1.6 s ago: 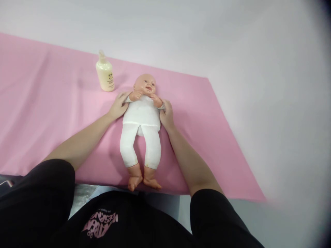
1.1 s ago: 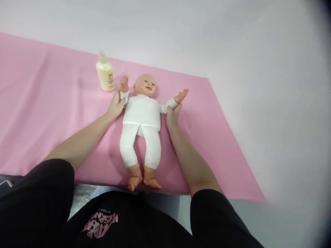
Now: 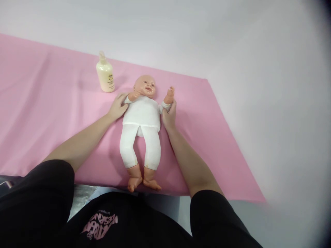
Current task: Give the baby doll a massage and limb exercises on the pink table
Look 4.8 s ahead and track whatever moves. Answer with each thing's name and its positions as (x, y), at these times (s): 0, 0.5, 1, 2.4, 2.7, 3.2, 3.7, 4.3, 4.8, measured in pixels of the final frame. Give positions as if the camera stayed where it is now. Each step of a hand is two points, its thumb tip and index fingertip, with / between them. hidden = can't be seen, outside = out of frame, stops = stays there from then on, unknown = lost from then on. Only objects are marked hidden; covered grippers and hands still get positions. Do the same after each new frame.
right hand: (162, 106)/(168, 97) (162, 107)/(167, 98) (162, 108)/(168, 98) (162, 108)/(168, 98) (163, 109)/(168, 98) (162, 108)/(167, 97) (161, 111)/(161, 99) (160, 112)/(156, 100) (160, 111)/(157, 100)

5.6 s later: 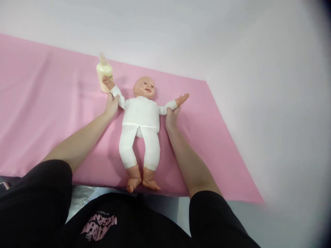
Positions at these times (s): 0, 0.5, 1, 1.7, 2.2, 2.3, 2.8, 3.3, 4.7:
left hand: (118, 93)/(117, 90) (119, 93)/(117, 91) (126, 98)/(124, 91) (128, 104)/(130, 94) (118, 94)/(117, 90) (118, 94)/(117, 90) (121, 95)/(118, 90) (123, 96)/(121, 89) (125, 99)/(125, 91)
right hand: (167, 106)/(179, 96) (167, 105)/(179, 95) (164, 107)/(172, 97) (159, 111)/(160, 101) (166, 104)/(179, 92) (167, 104)/(179, 93) (166, 104)/(174, 93) (165, 106)/(176, 96) (164, 104)/(169, 95)

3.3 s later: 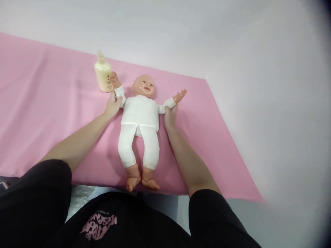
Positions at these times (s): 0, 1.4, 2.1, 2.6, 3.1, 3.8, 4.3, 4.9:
right hand: (165, 105)/(175, 95) (164, 103)/(168, 94) (160, 108)/(163, 99) (165, 101)/(175, 85) (160, 107)/(159, 96) (159, 110)/(155, 100) (163, 104)/(170, 93) (161, 103)/(172, 90)

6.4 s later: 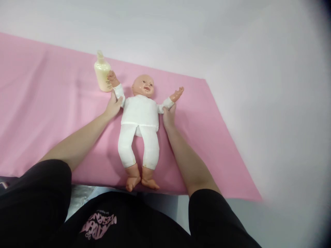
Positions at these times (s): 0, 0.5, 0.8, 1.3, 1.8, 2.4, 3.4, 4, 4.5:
left hand: (123, 96)/(119, 88) (126, 104)/(131, 95) (125, 105)/(131, 94) (124, 95)/(120, 88) (126, 102)/(129, 93) (124, 104)/(131, 94) (128, 104)/(130, 95) unknown
right hand: (161, 103)/(176, 87) (158, 110)/(155, 101) (159, 110)/(157, 100) (162, 105)/(168, 95) (160, 107)/(159, 97) (159, 109)/(155, 100) (159, 108)/(156, 100) (162, 106)/(166, 101) (166, 104)/(168, 94)

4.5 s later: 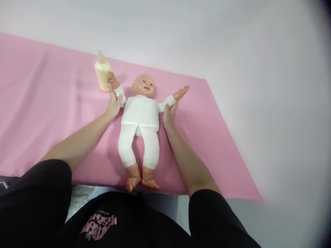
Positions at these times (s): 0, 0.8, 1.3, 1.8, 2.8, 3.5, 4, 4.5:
left hand: (122, 94)/(120, 84) (118, 91)/(114, 86) (128, 102)/(131, 93) (118, 90)/(117, 82) (115, 90)/(111, 81) (126, 99)/(124, 85) (131, 103)/(133, 93) (130, 104)/(134, 94)
right hand: (166, 104)/(168, 94) (167, 105)/(178, 97) (160, 108)/(158, 98) (169, 104)/(184, 95) (167, 103)/(180, 92) (160, 105)/(168, 93) (156, 110)/(156, 98) (156, 111)/(154, 99)

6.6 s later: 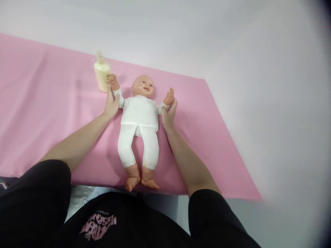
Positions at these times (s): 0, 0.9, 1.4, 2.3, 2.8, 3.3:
right hand: (161, 105)/(170, 94) (157, 110)/(152, 99) (157, 106)/(160, 96) (164, 104)/(173, 94) (156, 109)/(157, 99) unknown

